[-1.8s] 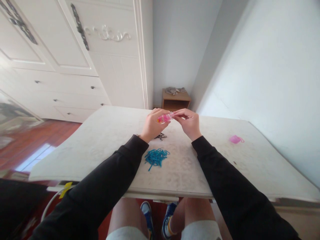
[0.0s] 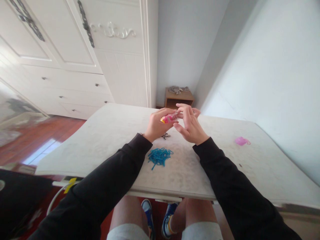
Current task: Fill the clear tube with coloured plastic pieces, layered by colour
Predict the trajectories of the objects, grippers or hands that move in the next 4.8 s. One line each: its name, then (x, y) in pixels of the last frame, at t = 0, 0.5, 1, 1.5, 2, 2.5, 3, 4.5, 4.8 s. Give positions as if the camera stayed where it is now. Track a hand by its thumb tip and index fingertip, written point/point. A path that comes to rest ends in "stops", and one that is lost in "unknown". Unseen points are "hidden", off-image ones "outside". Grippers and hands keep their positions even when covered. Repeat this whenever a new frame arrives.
clear plastic tube: (169, 118) (169, 119) (160, 108) (161, 107) (165, 111) (167, 114) (168, 115) (175, 126) (175, 126)
bunch of blue plastic pieces: (159, 157) (159, 157) (159, 157) (158, 157) (167, 146) (186, 146) (186, 150) (184, 124) (184, 123)
left hand: (178, 121)/(177, 114) (178, 120)/(178, 113) (165, 108)/(160, 102) (167, 110)/(162, 103) (170, 114)/(168, 106) (173, 119)/(172, 111) (173, 119)/(173, 111) (181, 130)/(184, 123) (182, 130)/(184, 122)
right hand: (173, 122)/(173, 114) (172, 123)/(173, 116) (158, 160)/(157, 146) (155, 161)/(153, 162) (167, 146)/(162, 146) (184, 148)/(181, 148) (191, 156)/(185, 144) (183, 125)/(185, 127) (184, 124)/(184, 124)

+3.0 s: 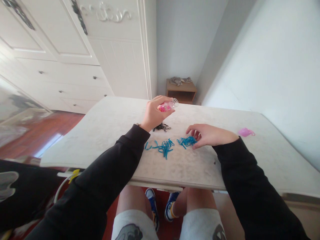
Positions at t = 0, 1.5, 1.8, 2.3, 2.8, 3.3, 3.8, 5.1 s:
clear plastic tube: (169, 105) (176, 117) (176, 117) (175, 116) (175, 116) (177, 114) (173, 109) (175, 114)
bunch of blue plastic pieces: (187, 141) (186, 115) (185, 114) (183, 114) (183, 116) hidden hidden hidden
bunch of blue plastic pieces: hidden (183, 142) (183, 142) (183, 142) (183, 142) (183, 142) (183, 142) (190, 121)
left hand: (174, 110)/(173, 101) (182, 122)/(185, 114) (183, 121)/(185, 113) (183, 121)/(184, 112) (184, 122)/(185, 112) (184, 117)/(179, 101) (178, 106)/(170, 93) (178, 119)/(179, 108)
right hand: (193, 148)/(186, 136) (184, 116)/(186, 118) (185, 115)/(185, 115) (187, 119)/(182, 118) (188, 115)/(187, 118) (197, 112)/(195, 113) (186, 128)/(185, 130) (186, 121)/(189, 121)

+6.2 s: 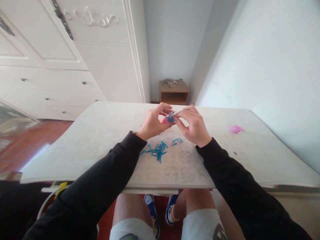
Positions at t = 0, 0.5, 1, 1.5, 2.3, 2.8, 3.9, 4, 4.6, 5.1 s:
clear plastic tube: (168, 119) (168, 118) (168, 118) (164, 109) (166, 109) (166, 109) (168, 116) (167, 114) (163, 110) (164, 109)
few blue plastic pieces: (177, 141) (177, 141) (177, 141) (177, 141) (172, 142) (172, 141) (175, 116) hidden hidden hidden
bunch of blue plastic pieces: (158, 150) (158, 150) (158, 150) (158, 150) (158, 150) (158, 150) (158, 150) (158, 150) (159, 150) (167, 137)
left hand: (175, 123)/(172, 110) (176, 122)/(174, 110) (179, 122)/(175, 111) (171, 114)/(161, 98) (172, 115)/(163, 99) (171, 115)/(164, 100) (175, 122)/(170, 106) (173, 116)/(164, 100) (169, 111)/(159, 94) (168, 114)/(162, 97)
right hand: (175, 119)/(172, 121) (174, 121)/(170, 121) (177, 117)/(173, 119) (180, 143)/(182, 138) (175, 146)/(174, 143) (176, 141)/(175, 142) (184, 115)/(181, 116) (185, 115)/(183, 117) (158, 159)/(161, 147) (170, 139)/(165, 140)

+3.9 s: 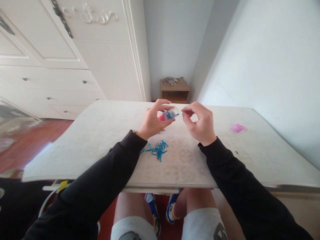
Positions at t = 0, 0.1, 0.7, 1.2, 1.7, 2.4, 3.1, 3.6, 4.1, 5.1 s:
clear plastic tube: (169, 115) (167, 112) (164, 109) (164, 107) (167, 115) (168, 116) (167, 117) (169, 118) (170, 122) (163, 106)
bunch of blue plastic pieces: (159, 149) (159, 149) (159, 149) (167, 136) (180, 116) (175, 116) (172, 117) hidden hidden hidden
left hand: (176, 120)/(170, 105) (173, 114)/(164, 98) (169, 110)/(159, 92) (169, 112)/(162, 95) (170, 120)/(173, 104) (177, 123)/(174, 102) (177, 123)/(172, 101) (178, 124)/(175, 103) (178, 127)/(182, 111) (167, 110)/(159, 92)
right hand: (185, 113)/(182, 115) (186, 113)/(183, 115) (158, 158)/(161, 146) (170, 138)/(165, 139) (181, 118)/(178, 118) (177, 115)/(175, 117) (178, 120)/(172, 118) (179, 117)/(176, 119) (170, 127)/(167, 124) (161, 163)/(152, 150)

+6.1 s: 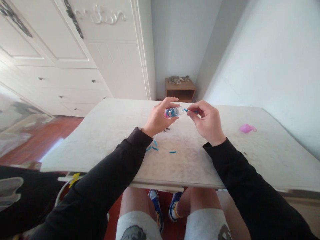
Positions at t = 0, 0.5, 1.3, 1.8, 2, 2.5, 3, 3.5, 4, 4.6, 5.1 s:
clear plastic tube: (173, 113) (177, 117) (168, 107) (158, 100) (159, 100) (160, 100) (160, 100) (161, 101) (170, 110) (171, 111) (172, 116)
small cluster of blue plastic pieces: (153, 147) (153, 147) (153, 147) (153, 147) (152, 147) (147, 147) (147, 149) (161, 122) (177, 108) hidden hidden
left hand: (178, 118)/(178, 100) (184, 123)/(183, 104) (172, 104)/(159, 87) (163, 99)/(150, 85) (163, 99)/(151, 85) (164, 99)/(153, 85) (165, 99)/(154, 85) (166, 104)/(158, 90) (175, 114)/(174, 99) (179, 115)/(174, 98) (181, 120)/(182, 111)
right hand: (188, 111)/(187, 112) (186, 111)/(187, 113) (175, 143)/(178, 140) (158, 145)/(158, 145) (155, 152)/(155, 146) (154, 147)/(151, 148) (147, 152)/(145, 151) (162, 123)/(162, 125) (180, 107)/(176, 109) (183, 107)/(178, 109) (173, 118)/(170, 120)

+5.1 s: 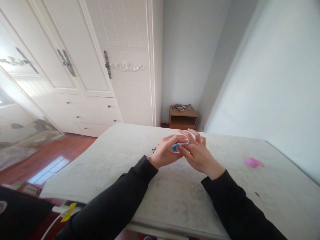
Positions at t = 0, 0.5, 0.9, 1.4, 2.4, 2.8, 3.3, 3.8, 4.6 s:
clear plastic tube: (177, 147) (173, 136) (161, 127) (157, 129) (167, 139) (167, 139) (165, 139) (167, 141) (167, 141)
bunch of black plastic pieces: (154, 149) (154, 149) (154, 149) (165, 149) (171, 139) (173, 139) (171, 140) stops
left hand: (186, 150)/(186, 142) (178, 139)/(171, 127) (165, 128)/(156, 120) (161, 133)/(159, 122) (166, 142)/(174, 131) (168, 142)/(173, 131) (168, 142)/(171, 130) (171, 144)/(174, 132) (174, 143)/(173, 131)
right hand: (177, 148)/(175, 149) (189, 139)/(185, 138) (161, 161)/(162, 147) (165, 149)/(162, 147) (172, 140)/(170, 142) (173, 139)/(171, 140) (173, 144)/(168, 141) (174, 138)/(174, 141) (169, 146)/(169, 137)

